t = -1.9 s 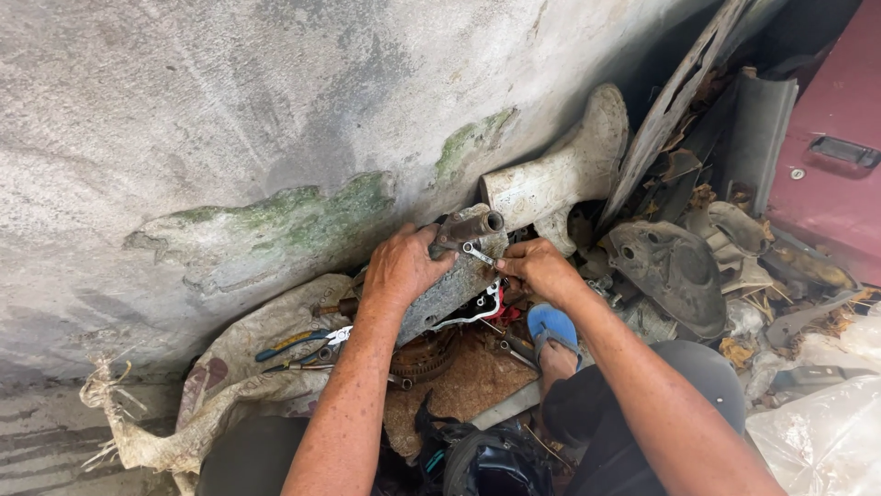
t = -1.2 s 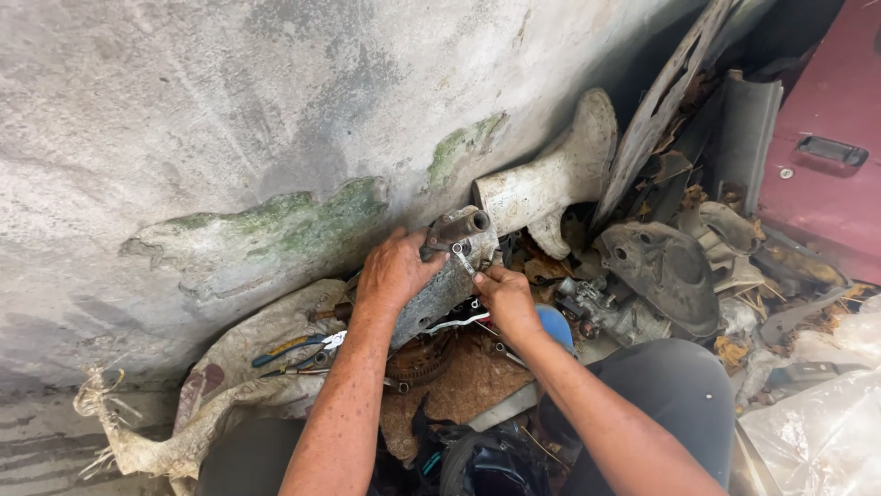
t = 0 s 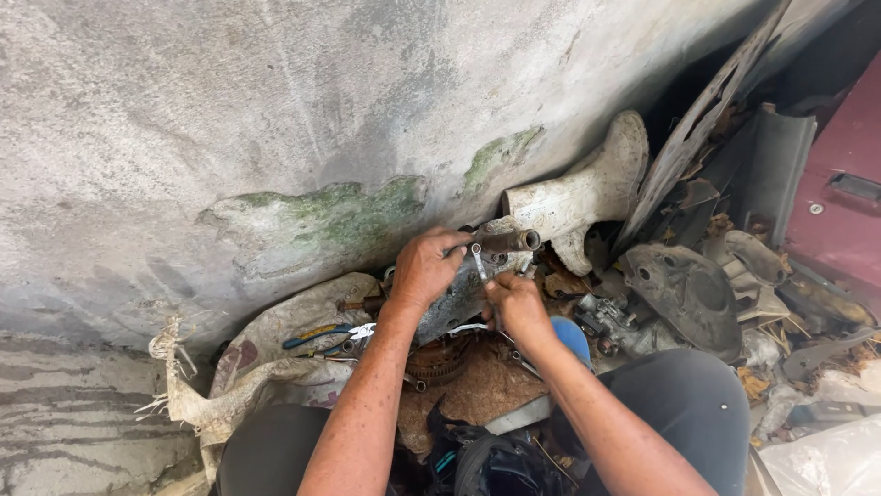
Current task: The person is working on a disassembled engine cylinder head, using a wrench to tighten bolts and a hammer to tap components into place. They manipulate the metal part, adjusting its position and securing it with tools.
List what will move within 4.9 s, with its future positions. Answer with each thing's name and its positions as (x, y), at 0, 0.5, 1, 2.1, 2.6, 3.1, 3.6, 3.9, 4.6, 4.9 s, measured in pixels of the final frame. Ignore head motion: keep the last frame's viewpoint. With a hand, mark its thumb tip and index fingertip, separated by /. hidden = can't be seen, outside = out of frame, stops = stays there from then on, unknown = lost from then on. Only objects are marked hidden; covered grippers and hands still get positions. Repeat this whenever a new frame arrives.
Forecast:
small silver combination wrench: (483, 276) (445, 287) (485, 301) (498, 291) (466, 250) stops
grimy metal muffler with rusty pipe: (461, 282) (459, 274) (460, 292) (442, 283) (445, 273) stops
left hand: (463, 250)/(474, 237) (444, 264)/(444, 244) (453, 258)/(460, 264) (416, 281)/(430, 275) (433, 260)/(440, 267) (443, 266)/(403, 238) (442, 260)/(407, 238) stops
right hand: (488, 285)/(480, 293) (437, 283)/(431, 284) (482, 312)/(477, 310) (498, 295)/(492, 278) (471, 253)/(445, 246) (471, 257)/(446, 248) (472, 256)/(444, 250) (477, 262)/(446, 250) (475, 260)/(445, 240) (481, 262)/(444, 251)

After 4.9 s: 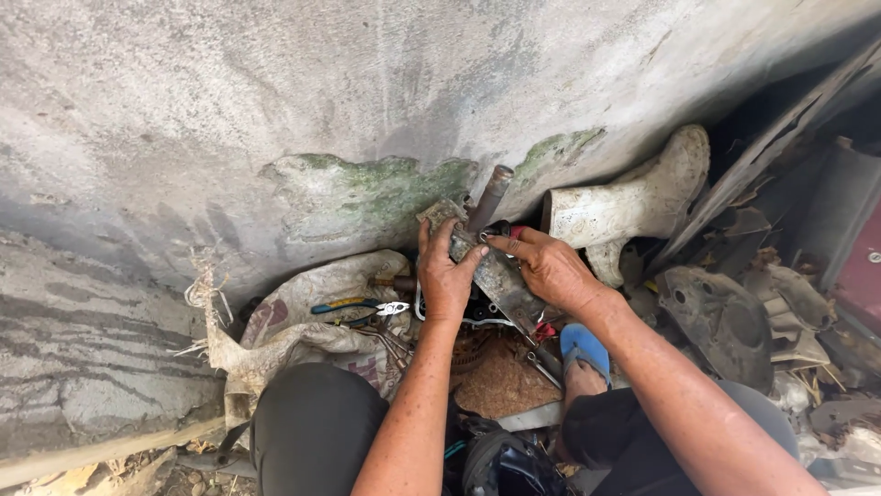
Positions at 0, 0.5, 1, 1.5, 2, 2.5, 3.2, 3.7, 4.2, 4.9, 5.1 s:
small silver combination wrench: (507, 248) (502, 256) (510, 252) (518, 247) (526, 243) (518, 252) (515, 249) (508, 257) (496, 275) (521, 294) (529, 299)
grimy metal muffler with rusty pipe: (489, 266) (485, 267) (487, 226) (492, 273) (491, 268) (488, 268) (491, 272) (490, 279) (485, 277) (494, 285) (491, 285)
right hand: (523, 258)/(488, 241) (527, 273)/(491, 249) (427, 238)/(429, 229) (428, 214)/(429, 205) (542, 258)/(536, 239) (532, 266)/(526, 247) (530, 256)/(517, 241) (523, 264)/(508, 252) (497, 311)/(485, 286) (437, 247)/(441, 235) (449, 226)/(433, 214)

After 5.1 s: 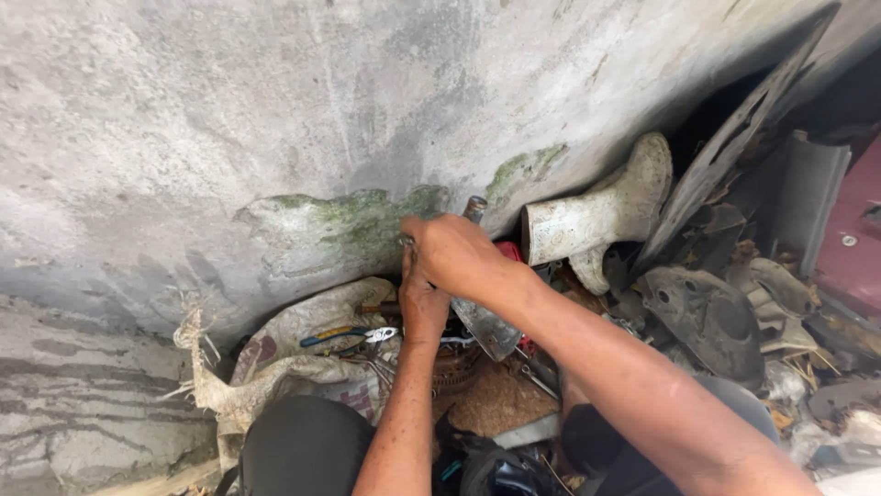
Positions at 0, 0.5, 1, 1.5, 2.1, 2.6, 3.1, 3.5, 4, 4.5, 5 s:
small silver combination wrench: (504, 311) (524, 323) (486, 269) (483, 267) hidden hidden (513, 315) (503, 269) (485, 272) (481, 286) hidden
grimy metal muffler with rusty pipe: (471, 300) (466, 290) (470, 291) (469, 292) (454, 263) (471, 300) (466, 290) (471, 294) (471, 293) (465, 289) (476, 300)
right hand: (420, 248)/(405, 238) (512, 336)/(494, 327) (494, 264)/(490, 266) (486, 259)/(488, 267) (431, 296)/(415, 275) (402, 242)/(403, 235) (509, 318)/(495, 318) (527, 284)/(515, 276) (493, 267)/(501, 280) (494, 326)/(483, 303) (405, 241)/(412, 237)

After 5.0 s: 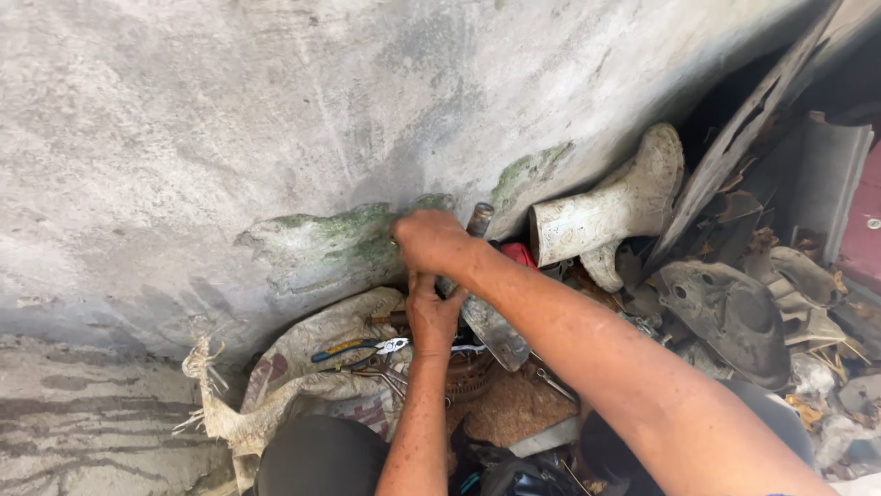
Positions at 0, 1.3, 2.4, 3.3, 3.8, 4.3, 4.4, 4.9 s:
small silver combination wrench: hidden (494, 277) (494, 280) (488, 278) (453, 280) (426, 208) (428, 231) (493, 281)
grimy metal muffler with rusty pipe: (480, 309) (472, 302) (474, 302) (474, 305) (463, 293) (472, 301) stops
right hand: (404, 253)/(411, 248) (522, 287)/(495, 271) (517, 286)/(497, 270) (508, 272)/(486, 268) (435, 321)/(431, 307) (409, 225)/(409, 219) (450, 242)/(444, 237) (520, 295)/(505, 281)

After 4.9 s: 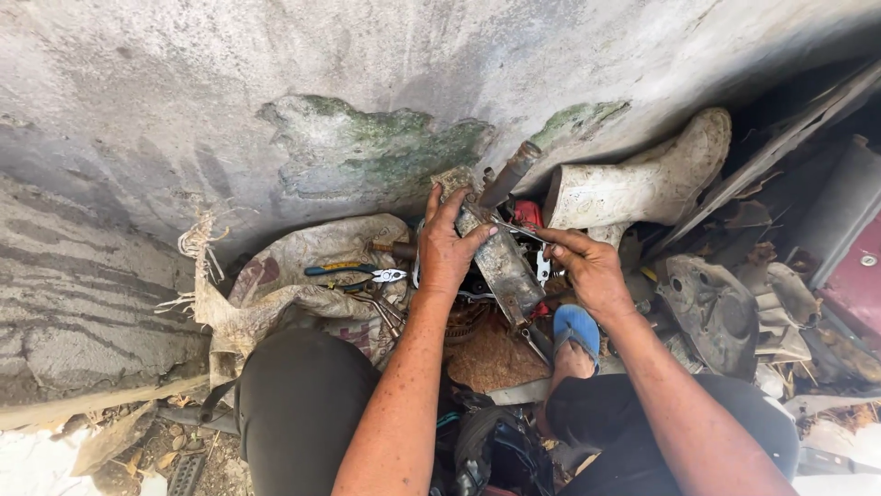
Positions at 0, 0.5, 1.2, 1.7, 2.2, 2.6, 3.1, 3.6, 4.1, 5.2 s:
small silver combination wrench: (523, 231) (518, 232) (519, 228) (514, 244) (505, 238) (502, 218) (496, 188) (524, 234) (517, 241) hidden
grimy metal muffler with rusty pipe: (493, 249) (492, 248) (493, 250) (493, 248) (489, 247) (500, 269) (495, 252) (494, 249) (493, 250) (498, 257)
right hand: (548, 251)/(537, 234) (537, 251)/(528, 231) (551, 233)/(520, 221) (537, 275)/(512, 255) (522, 287)/(508, 244) (445, 215)/(454, 211) (491, 190)/(500, 183) (550, 258)/(537, 236) (536, 270)/(528, 245) (437, 179)/(445, 174)

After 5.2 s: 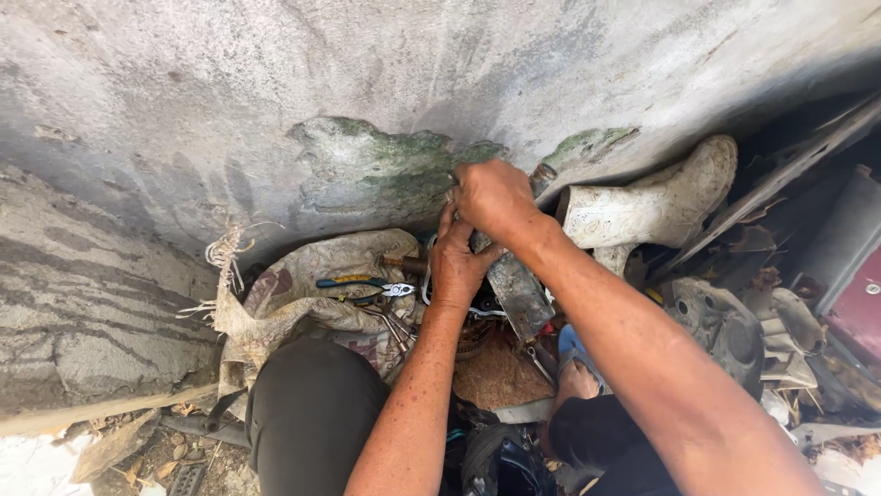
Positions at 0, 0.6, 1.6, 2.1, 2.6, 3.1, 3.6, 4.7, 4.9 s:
small silver combination wrench: hidden (549, 253) (527, 261) (526, 254) (511, 256) (520, 260) (522, 255) (552, 257) (552, 254)
grimy metal muffler with rusty pipe: (507, 273) (502, 267) (502, 267) (502, 268) (491, 269) (500, 266) (500, 267) (534, 277) (534, 278)
left hand: (505, 248)/(482, 209) (505, 248)/(478, 206) (505, 244)/(478, 205) (506, 247)/(478, 207) (493, 249)/(468, 207) (507, 250)/(484, 210) (504, 245)/(483, 208) (542, 269)/(536, 225) (541, 269)/(535, 226)
right hand: (449, 194)/(457, 190) (569, 261)/(556, 249) (547, 281)/(541, 265) (538, 269)/(524, 247) (535, 280)/(520, 247) (534, 303)/(532, 264) (525, 278)/(517, 263) (558, 285)/(552, 258) (563, 282)/(550, 261)

